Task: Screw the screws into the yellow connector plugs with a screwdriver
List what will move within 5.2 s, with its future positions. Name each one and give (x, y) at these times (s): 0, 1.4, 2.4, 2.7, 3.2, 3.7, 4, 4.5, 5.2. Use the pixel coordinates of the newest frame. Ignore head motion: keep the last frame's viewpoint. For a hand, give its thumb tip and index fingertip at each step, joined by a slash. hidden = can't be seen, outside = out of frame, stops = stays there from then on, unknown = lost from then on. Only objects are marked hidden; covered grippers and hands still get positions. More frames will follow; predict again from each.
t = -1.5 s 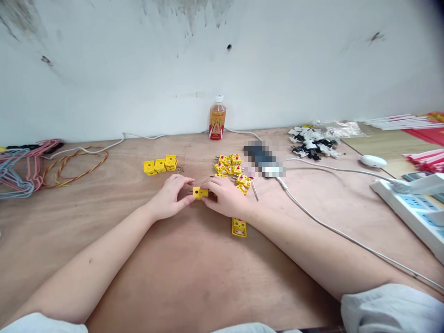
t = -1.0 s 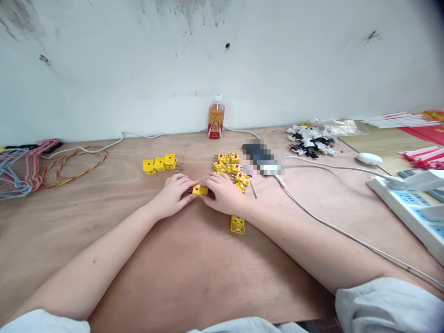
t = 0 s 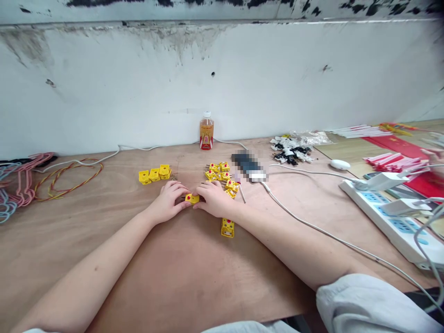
yellow connector plug: (191, 198) (183, 196) (149, 200) (139, 201) stops
yellow connector plug: hidden (207, 194) (199, 200) stops
yellow connector cover: hidden hidden hidden hidden (169, 176) (181, 188) (184, 191) (196, 198) (197, 199)
left hand: (190, 202)/(191, 196) (186, 200)/(188, 193) (152, 183)/(145, 176) (150, 180)/(145, 179) (170, 180)/(169, 178) (180, 186)/(183, 180) (188, 192)/(182, 184) (198, 204)/(193, 198) (193, 204)/(194, 198)
right hand: (193, 206)/(194, 199) (209, 195)/(213, 196) (198, 207)/(202, 202) (199, 207)/(202, 202) (199, 207)/(205, 202) (198, 211)/(204, 202) (198, 208)/(200, 202) (199, 204)/(201, 199) (199, 204)/(200, 200)

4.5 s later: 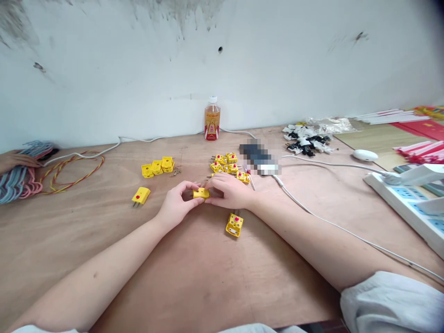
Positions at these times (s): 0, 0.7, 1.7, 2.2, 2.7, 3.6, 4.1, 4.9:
yellow connector plug: (201, 195) (202, 196) (195, 191) (176, 190) (157, 189) stops
yellow connector plug: (234, 225) (234, 225) (232, 231) (202, 200) (201, 199) stops
yellow connector cover: hidden hidden hidden hidden hidden (197, 180) (211, 180) (200, 194)
left hand: (204, 199)/(198, 192) (198, 199)/(198, 192) (195, 197)/(192, 196) (164, 191)/(166, 191) (160, 169)/(155, 169) (193, 188)/(190, 175) (195, 194)/(196, 178) (182, 198)/(190, 198)
right hand: (205, 199)/(206, 193) (204, 199)/(205, 195) (218, 225)/(237, 220) (200, 206)/(199, 202) (199, 202)/(197, 201) (205, 185)/(205, 182) (207, 186)/(206, 177) (198, 203)/(198, 193)

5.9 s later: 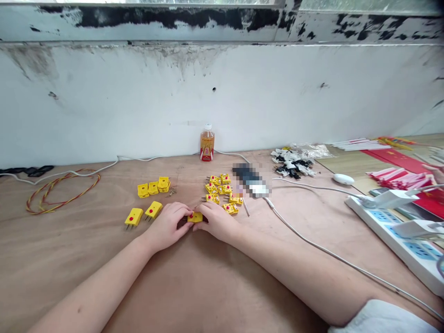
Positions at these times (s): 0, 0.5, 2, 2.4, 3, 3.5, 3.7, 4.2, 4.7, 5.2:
yellow connector plug: (195, 217) (187, 215) (159, 217) stops
yellow connector plug: (212, 198) (212, 198) (192, 211) stops
yellow connector cover: hidden hidden (163, 181) (172, 178) (191, 198) (197, 213) (197, 215) (200, 203) (195, 212) (195, 211)
left hand: (190, 221)/(193, 218) (191, 217)/(189, 214) (178, 193)/(169, 186) (185, 195)/(180, 183) (188, 205)/(188, 203) (196, 210)/(194, 207) (197, 211)/(195, 208) (189, 217)/(189, 196) (191, 218)/(194, 207) (190, 215)/(191, 212)
right hand: (192, 229)/(195, 217) (197, 219)/(187, 213) (196, 225)/(189, 219) (196, 225)/(189, 218) (203, 204)/(198, 199) (195, 222)/(197, 204) (194, 225)/(193, 209) (198, 210)/(196, 197) (194, 217)/(191, 208) (196, 215)/(193, 206)

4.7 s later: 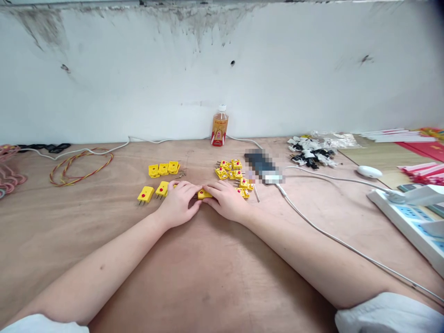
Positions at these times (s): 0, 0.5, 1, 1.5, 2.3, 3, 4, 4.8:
yellow connector plug: (204, 194) (204, 194) (203, 194) (204, 193) (202, 195) hidden (176, 194) hidden
yellow connector cover: hidden hidden hidden hidden hidden (152, 170) (153, 169) (196, 183)
left hand: (199, 199)/(203, 189) (199, 196)/(200, 193) (200, 198)/(200, 196) (199, 198)/(200, 196) (200, 199)/(201, 198) (184, 192)/(185, 188) (159, 173)/(154, 170) (195, 189)/(196, 184)
right hand: (203, 198)/(200, 190) (205, 197)/(202, 189) (204, 197)/(201, 190) (204, 198)/(201, 190) (208, 197)/(199, 184) (203, 211)/(198, 199) (206, 200)/(206, 188) (209, 190)/(203, 184)

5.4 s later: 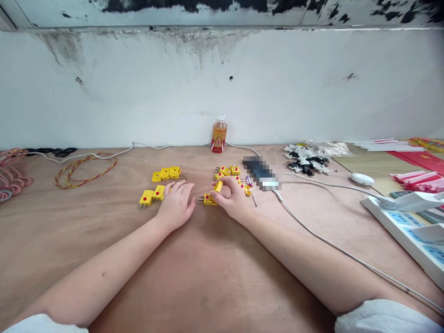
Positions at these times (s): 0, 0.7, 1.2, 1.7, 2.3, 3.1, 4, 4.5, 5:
yellow connector plug: (210, 199) (210, 198) (209, 198) (209, 200) (209, 200) (202, 197) (191, 199) (187, 199) (187, 199)
yellow connector cover: (219, 186) (210, 196) (209, 197) (209, 198) hidden hidden hidden hidden hidden
left hand: (193, 197)/(195, 186) (190, 198)/(191, 193) (193, 200)/(195, 195) (199, 204)/(205, 199) (200, 206)/(206, 204) (202, 206)/(205, 200) (191, 197)/(189, 198) (169, 176)/(167, 178) (167, 177)/(164, 179)
right hand: (210, 191)/(215, 182) (204, 204)/(203, 194) (202, 205)/(201, 193) (201, 207)/(202, 194) (212, 206)/(212, 198) (209, 195)/(207, 185) (208, 198)/(210, 195) (211, 195)/(211, 198) (211, 195)/(212, 198)

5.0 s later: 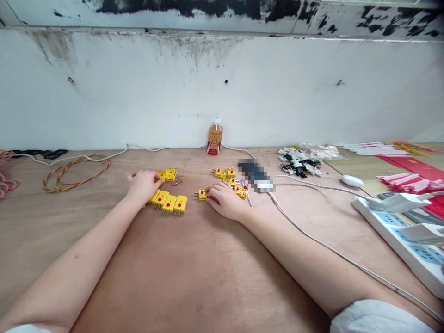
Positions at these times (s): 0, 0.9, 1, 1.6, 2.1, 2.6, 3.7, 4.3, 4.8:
yellow connector cover: (159, 176) (202, 202) (202, 202) (214, 185) (206, 193) (204, 198) stops
left hand: (162, 179)/(159, 182) (198, 208)/(196, 209) (198, 209)/(195, 209) (190, 203)/(189, 200) (185, 198)/(185, 197) (191, 206)/(199, 198) (194, 210)/(205, 204) stops
right hand: (207, 198)/(207, 201) (203, 206)/(198, 191) (201, 210)/(197, 194) (210, 190)/(211, 173) (202, 201)/(199, 186) (200, 206)/(197, 194) (205, 198)/(199, 195) (206, 197)/(199, 195) (206, 199)/(208, 201)

